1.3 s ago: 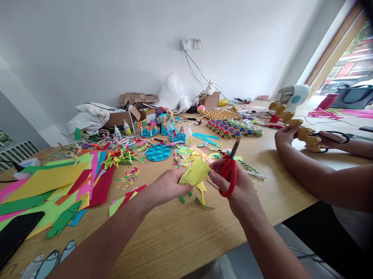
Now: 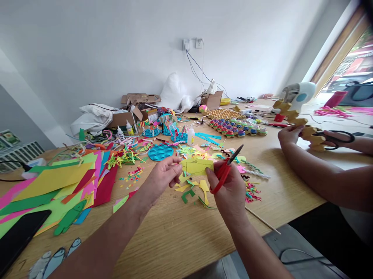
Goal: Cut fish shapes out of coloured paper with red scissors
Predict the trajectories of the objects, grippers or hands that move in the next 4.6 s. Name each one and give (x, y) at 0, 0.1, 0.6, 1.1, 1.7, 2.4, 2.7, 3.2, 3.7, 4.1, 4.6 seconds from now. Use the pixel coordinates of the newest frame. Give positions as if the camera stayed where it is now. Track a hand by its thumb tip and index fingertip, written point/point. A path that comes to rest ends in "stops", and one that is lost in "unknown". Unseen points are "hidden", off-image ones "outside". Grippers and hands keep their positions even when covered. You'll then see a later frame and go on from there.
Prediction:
red-handled scissors: (226, 169) (224, 170) (228, 168) (229, 168) (206, 212) (207, 211) (207, 211) (208, 211) (209, 214) stops
yellow paper with fish drawing: (198, 166) (198, 166) (198, 166) (197, 167) (187, 163) (191, 170) (191, 170) (193, 171) (194, 174) stops
left hand: (183, 165)/(182, 165) (179, 162)/(178, 158) (189, 170)/(184, 168) (196, 178)/(194, 172) (184, 170)/(184, 170) (188, 175)/(187, 176) (188, 176)/(186, 176) (188, 175)/(188, 176) (189, 178)/(190, 179) stops
right hand: (206, 169)/(213, 168) (206, 170)/(213, 169) (208, 168)/(215, 168) (208, 169)/(214, 168) (194, 203)/(198, 223) (194, 202)/(199, 221) (193, 202)/(198, 221) (193, 202)/(199, 222) (194, 207)/(201, 225) stops

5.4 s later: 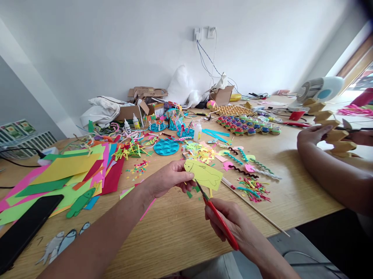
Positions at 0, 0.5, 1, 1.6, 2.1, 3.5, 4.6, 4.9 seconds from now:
yellow paper with fish drawing: (204, 174) (203, 169) (194, 173) (194, 173) (196, 173) (197, 176) (196, 178) (196, 180)
left hand: (199, 176)/(196, 178) (200, 173)/(199, 170) (205, 181)/(205, 177) (207, 179)/(206, 180) (209, 179)/(207, 179) (210, 179)/(212, 180) (209, 180)/(208, 180) (206, 176)/(204, 173)
right hand: (201, 204)/(210, 224) (204, 201)/(207, 222) (207, 200)/(199, 217) (207, 200)/(200, 217) (207, 199)/(202, 218) (207, 202)/(203, 220) stops

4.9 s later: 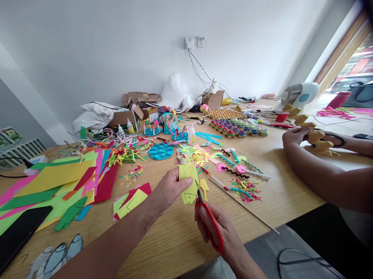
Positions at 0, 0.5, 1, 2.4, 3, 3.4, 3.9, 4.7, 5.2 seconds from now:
yellow paper with fish drawing: (189, 183) (189, 185) (188, 186) (187, 191) stops
left hand: (198, 179)/(197, 176) (198, 182)/(199, 180) (198, 183)/(198, 183) (198, 186)/(198, 185) (197, 186)/(198, 183) (198, 186)/(197, 185) stops

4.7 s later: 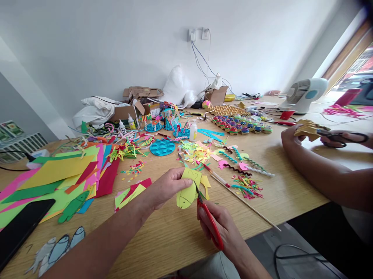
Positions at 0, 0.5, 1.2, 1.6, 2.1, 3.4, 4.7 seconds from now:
red-handled scissors: (207, 212) (207, 212) (207, 217) (210, 224) (211, 226) (209, 223) (212, 229)
yellow paper with fish drawing: (188, 189) (188, 189) (188, 190) (196, 194) (201, 197) (206, 197) (206, 199)
left hand: (199, 182)/(199, 183) (199, 182)/(198, 183) (196, 178)/(194, 180) (200, 180)/(196, 181) (205, 185)/(197, 188) (203, 184)/(203, 190) (203, 183)/(199, 194)
right hand: (197, 206)/(203, 225) (198, 205)/(201, 224) (198, 206)/(201, 225) (199, 205)/(200, 226) (201, 205)/(194, 223) (202, 203)/(195, 221) (202, 205)/(199, 225)

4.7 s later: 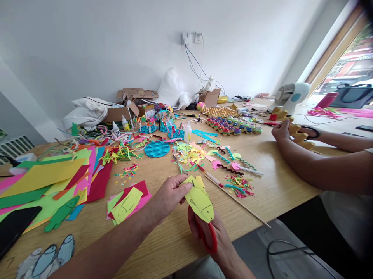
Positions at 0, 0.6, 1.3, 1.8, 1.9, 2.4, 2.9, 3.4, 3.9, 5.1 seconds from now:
red-handled scissors: (205, 229) (207, 234) (210, 233) (205, 227) (205, 226) (205, 225) (202, 222) (200, 224) (202, 205) (204, 206)
yellow paper with fish drawing: (199, 200) (197, 205) (192, 208) (187, 211) (186, 211) (187, 214) (181, 216) (172, 217) (184, 180) (185, 174)
left hand: (195, 184)/(193, 194) (196, 188)/(194, 195) (195, 190)/(192, 198) (189, 191)/(188, 196) (189, 192)/(187, 196) (189, 194)/(186, 199) (186, 196)/(184, 202) (183, 201)/(178, 203) (190, 190)/(190, 186) (197, 175)/(196, 177)
right hand: (195, 206)/(192, 226) (194, 209)/(188, 227) (192, 213)/(191, 230) (191, 212)/(194, 234) (190, 212)/(195, 233) (192, 212)/(197, 231) (189, 214)/(197, 233) (190, 215)/(200, 234) (195, 194)/(194, 212) (198, 193)/(195, 211)

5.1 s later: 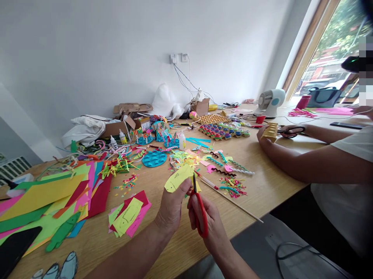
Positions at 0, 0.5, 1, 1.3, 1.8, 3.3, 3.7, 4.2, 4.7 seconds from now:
red-handled scissors: (198, 205) (197, 208) (199, 207) (199, 207) (198, 206) (198, 210) stops
left hand: (189, 178)/(189, 180) (191, 177)/(187, 179) (192, 179)/(190, 178) (192, 180)/(190, 179) (192, 180)/(191, 180) (188, 182)/(187, 185) (188, 183)/(187, 185) stops
right hand: (192, 194)/(191, 212) (189, 198)/(189, 215) (191, 198)/(191, 215) (192, 198)/(190, 214) (191, 198)/(192, 215) (190, 201)/(191, 218) (190, 202)/(192, 219) (189, 204)/(193, 221) (188, 205)/(193, 222)

